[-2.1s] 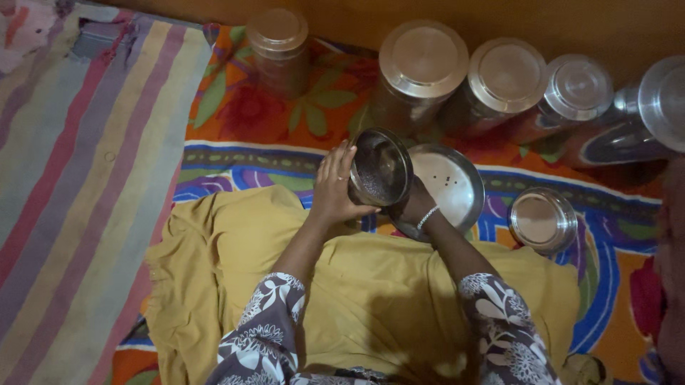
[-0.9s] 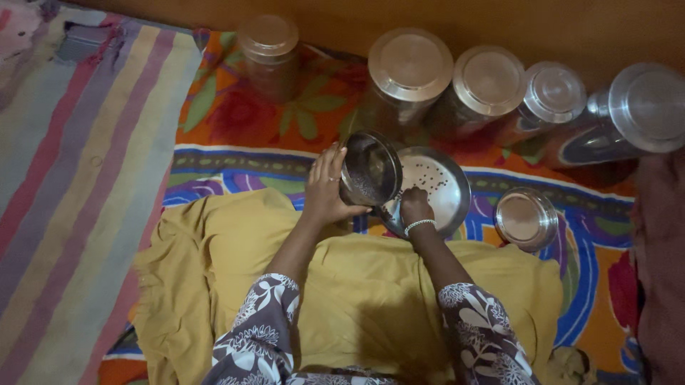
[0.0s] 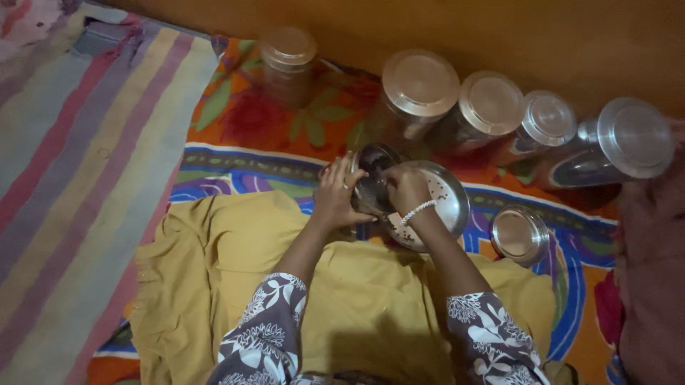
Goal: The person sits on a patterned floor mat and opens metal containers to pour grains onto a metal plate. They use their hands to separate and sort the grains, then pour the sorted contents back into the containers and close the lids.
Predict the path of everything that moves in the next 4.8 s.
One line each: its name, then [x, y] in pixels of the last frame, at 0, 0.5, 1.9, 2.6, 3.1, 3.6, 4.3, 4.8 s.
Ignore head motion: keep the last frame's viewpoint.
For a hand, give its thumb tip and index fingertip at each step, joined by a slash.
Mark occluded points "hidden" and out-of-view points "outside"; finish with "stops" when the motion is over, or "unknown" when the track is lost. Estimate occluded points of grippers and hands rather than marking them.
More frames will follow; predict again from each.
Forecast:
steel canister of dark grains: [371, 184] [374, 181] [384, 199] [376, 217] [385, 199] [389, 189] stops
small steel lid: [520, 235] [520, 235] [520, 235] [520, 235] [520, 235] [521, 233] [523, 231] [539, 228]
round steel plate: [426, 205] [426, 205] [441, 143] [417, 183] [442, 158] [509, 198] [457, 206] [457, 206]
left hand: [372, 219]/[364, 171] [377, 214]/[351, 177] [373, 187]/[351, 148] [362, 186]/[363, 173] [374, 195]/[358, 153] [380, 202]/[366, 156] stops
right hand: [391, 186]/[384, 177] [453, 214]/[469, 214] [476, 179]/[473, 179] [443, 186]/[462, 172] [478, 178]/[480, 175] [543, 227]/[539, 227] [506, 217]/[505, 222] [513, 211]/[517, 208]

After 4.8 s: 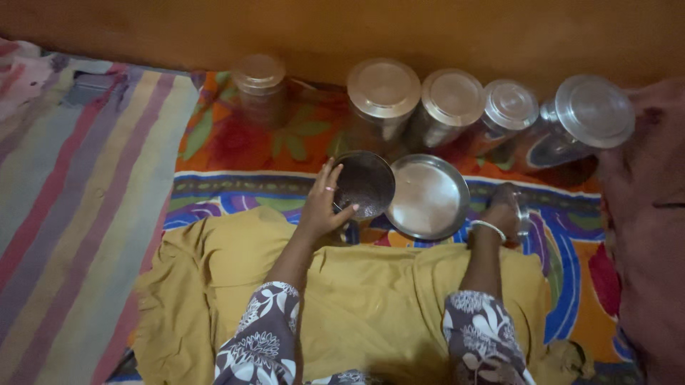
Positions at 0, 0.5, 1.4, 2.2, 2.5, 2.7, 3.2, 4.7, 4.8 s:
steel canister of dark grains: [360, 192] [348, 199] [352, 209] [361, 211] [368, 214] [363, 211] [305, 149] [322, 117] [322, 117]
small steel lid: [516, 214] [391, 177] [354, 182] [360, 193] [371, 203] [364, 195] [301, 127] [322, 86] [322, 86]
large steel canister: [379, 124] [379, 124] [379, 124] [379, 124] [379, 124] [379, 124] [379, 124] [355, 181] [354, 192]
large steel lid: [383, 88] [383, 88] [383, 88] [383, 88] [383, 88] [383, 88] [383, 88] [355, 148] [355, 164]
left hand: [355, 208]/[338, 164] [339, 188]/[326, 160] [335, 180]/[327, 170] [349, 204]/[333, 173] [359, 243]/[341, 170] [359, 233]/[340, 170] [322, 162]/[299, 146] [351, 165]/[325, 155] [348, 178]/[316, 170]
right hand: [488, 201]/[492, 197] [432, 188]/[425, 175] [377, 162]/[377, 155] [390, 171]/[382, 172] [411, 176]/[386, 178] [408, 169]/[380, 172] [320, 137]/[335, 120] [349, 195]/[376, 164] [350, 214]/[376, 174]

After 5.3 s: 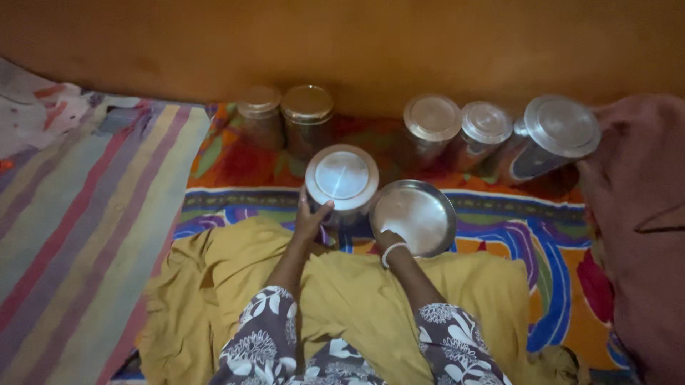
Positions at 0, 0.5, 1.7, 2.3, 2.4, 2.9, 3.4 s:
large steel canister: [344, 210] [346, 220] [369, 226] [376, 217] [382, 219] [388, 216] [388, 213]
large steel lid: [341, 178] [341, 175] [291, 200] stops
left hand: [332, 204]/[310, 181] [315, 178]/[305, 165] [310, 214]/[315, 202] [327, 229]/[323, 218] [327, 230]/[327, 209] [325, 238]/[333, 205] [329, 232]/[332, 201]
right hand: [379, 253]/[383, 243] [374, 174]/[375, 161] [364, 239]/[379, 234] [407, 212]/[411, 211] [414, 211]/[416, 211] [429, 206]/[427, 210] [436, 205]/[434, 206]

